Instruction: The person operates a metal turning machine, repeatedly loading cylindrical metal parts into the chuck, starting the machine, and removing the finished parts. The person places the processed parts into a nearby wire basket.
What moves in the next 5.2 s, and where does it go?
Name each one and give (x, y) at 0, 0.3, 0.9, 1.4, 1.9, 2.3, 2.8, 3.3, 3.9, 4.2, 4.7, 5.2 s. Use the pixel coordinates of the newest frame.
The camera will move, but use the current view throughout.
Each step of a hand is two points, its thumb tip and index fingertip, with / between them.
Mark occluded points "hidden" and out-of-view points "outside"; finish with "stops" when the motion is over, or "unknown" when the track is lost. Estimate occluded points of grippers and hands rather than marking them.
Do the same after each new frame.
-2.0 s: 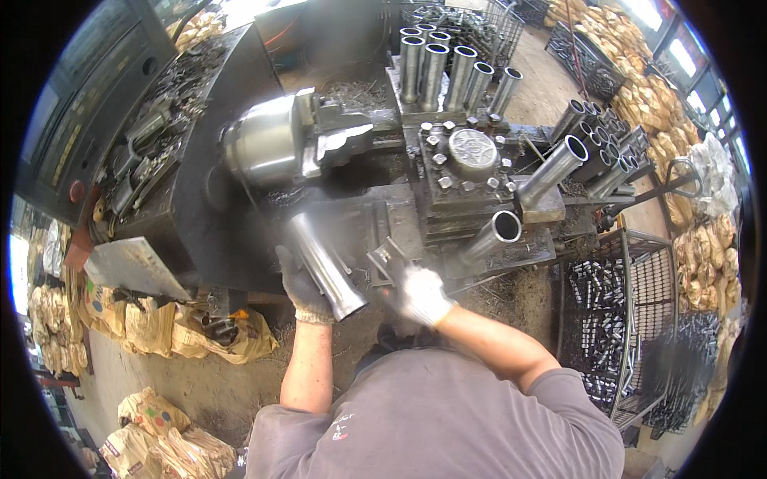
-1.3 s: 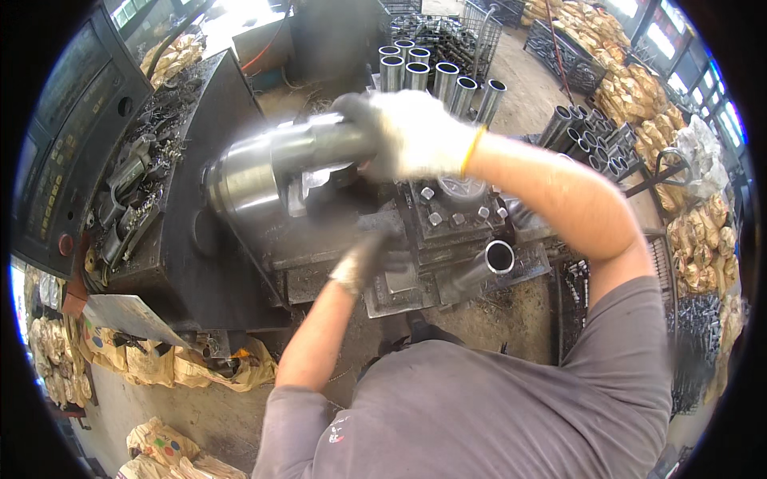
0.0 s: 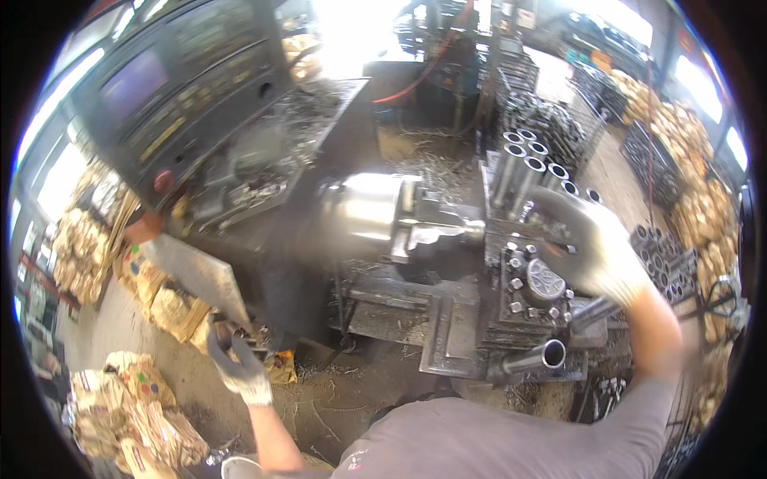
steel tube: (593, 311) (593, 311) (603, 297) (435, 434) outside outside hidden hidden hidden hidden hidden hidden
left hand: (232, 336)/(211, 326) (216, 161)/(196, 132) (388, 413)/(387, 407) outside outside outside outside outside unknown
right hand: (550, 245)/(536, 191) (626, 354)/(646, 312) (595, 305)/(612, 289) (402, 468)/(388, 464) outside unknown

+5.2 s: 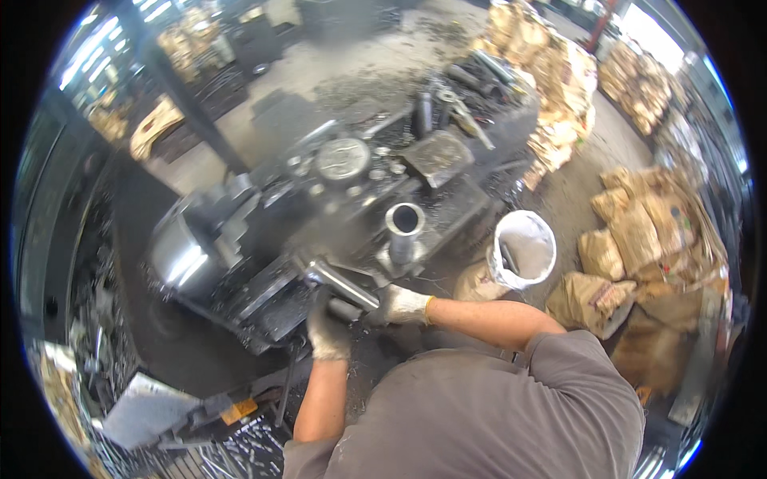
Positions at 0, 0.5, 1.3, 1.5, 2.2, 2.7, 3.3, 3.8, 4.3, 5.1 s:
steel tube: (404, 234) (404, 234) (296, 329) (297, 293) (271, 186) (258, 188) (267, 181) (267, 181) (267, 181) hidden
steel tube: (343, 285) (522, 249) hidden hidden hidden hidden hidden hidden hidden hidden
metal half sleeve: (343, 310) (327, 323) hidden hidden hidden hidden hidden hidden hidden hidden
metal half sleeve: hidden (345, 280) (326, 275) hidden hidden hidden hidden hidden hidden hidden
left hand: (322, 290)/(328, 282) (297, 302)/(324, 289) (267, 313)/(289, 307) (263, 297)/(278, 275) (292, 400)/(293, 394) (251, 431)/(262, 430) (250, 430)/(252, 427) (106, 213)/(74, 205) (111, 195)/(79, 198) (486, 314)/(486, 306)
right hand: (370, 323)/(373, 304) (527, 262)/(536, 242) (335, 293)/(335, 273) (308, 314)/(316, 297) (300, 191)/(289, 180) (275, 199)/(257, 183) (377, 181)/(359, 160) (460, 246)/(453, 226) (500, 308)/(501, 298) (634, 452)/(646, 446)

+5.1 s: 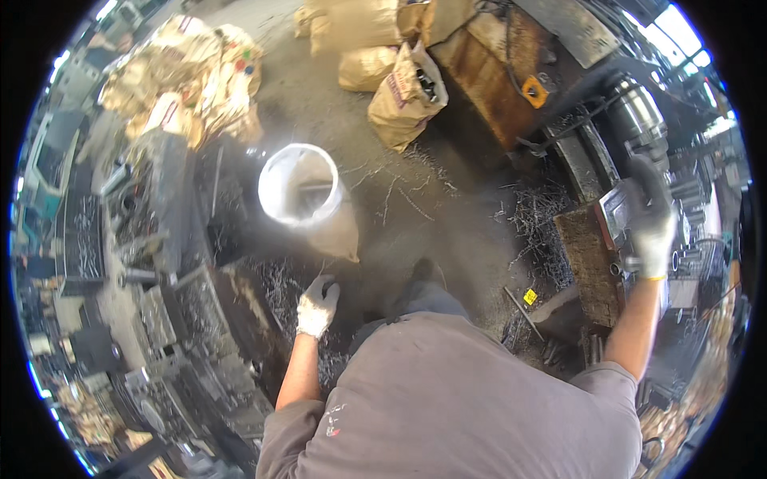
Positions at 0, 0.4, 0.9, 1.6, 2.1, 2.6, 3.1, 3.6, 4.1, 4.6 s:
steel tube: hidden (658, 273) (658, 273) (658, 273) (658, 273) (658, 273) (658, 273) (658, 273) (651, 250) (661, 172)
left hand: (334, 286)/(329, 278) (346, 250)/(345, 251) (505, 103)/(495, 98) (499, 91)/(485, 90) (494, 88)/(491, 89) (594, 151)/(598, 135) (647, 126)/(656, 105) (652, 140)/(662, 124) (646, 260)/(648, 247) (658, 191)/(659, 182)
right hand: (630, 184)/(635, 162) (682, 222)/(684, 209) (679, 218)/(682, 214) (689, 224)/(686, 234) (685, 226)/(687, 233) (670, 208)/(669, 208) (663, 214)/(660, 209) (651, 192)/(649, 193) (652, 190)/(652, 193) (652, 198)/(647, 191)

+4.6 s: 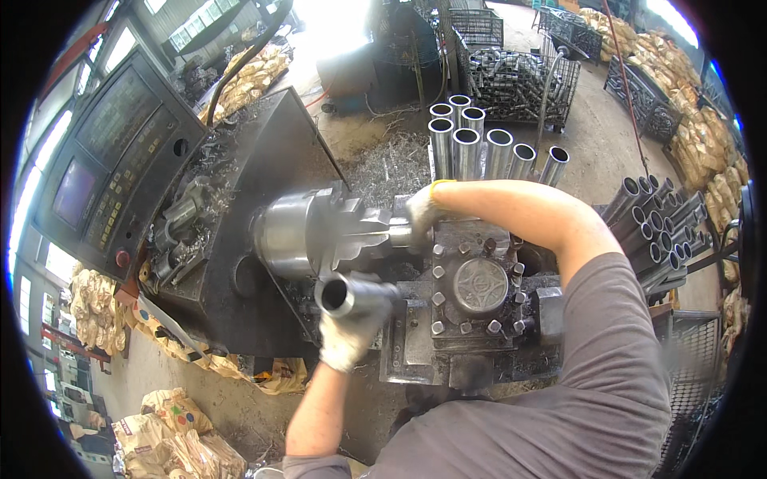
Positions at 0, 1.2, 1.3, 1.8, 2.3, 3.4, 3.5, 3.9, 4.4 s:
steel tube: (403, 231) (373, 379) (382, 375) (480, 376) (477, 382) stops
steel tube: (355, 296) (414, 326) (414, 326) (414, 326) (373, 312) (423, 212) (426, 220) (414, 228) (404, 228)
left hand: (385, 302)/(376, 286) (386, 354)/(390, 345) (389, 351)/(393, 344) (385, 355)/(371, 328) (357, 302)/(357, 287) (364, 309)/(363, 299) (347, 332)/(347, 326) (301, 382)/(305, 382) (249, 379)/(258, 388)
right hand: (417, 254)/(412, 239) (388, 399)/(400, 387) (394, 398)/(412, 385) (456, 377)/(470, 353) (394, 388)/(402, 367) (461, 215)/(451, 193) (457, 228)/(452, 210) (436, 252)/(438, 233) (417, 255)/(426, 237)

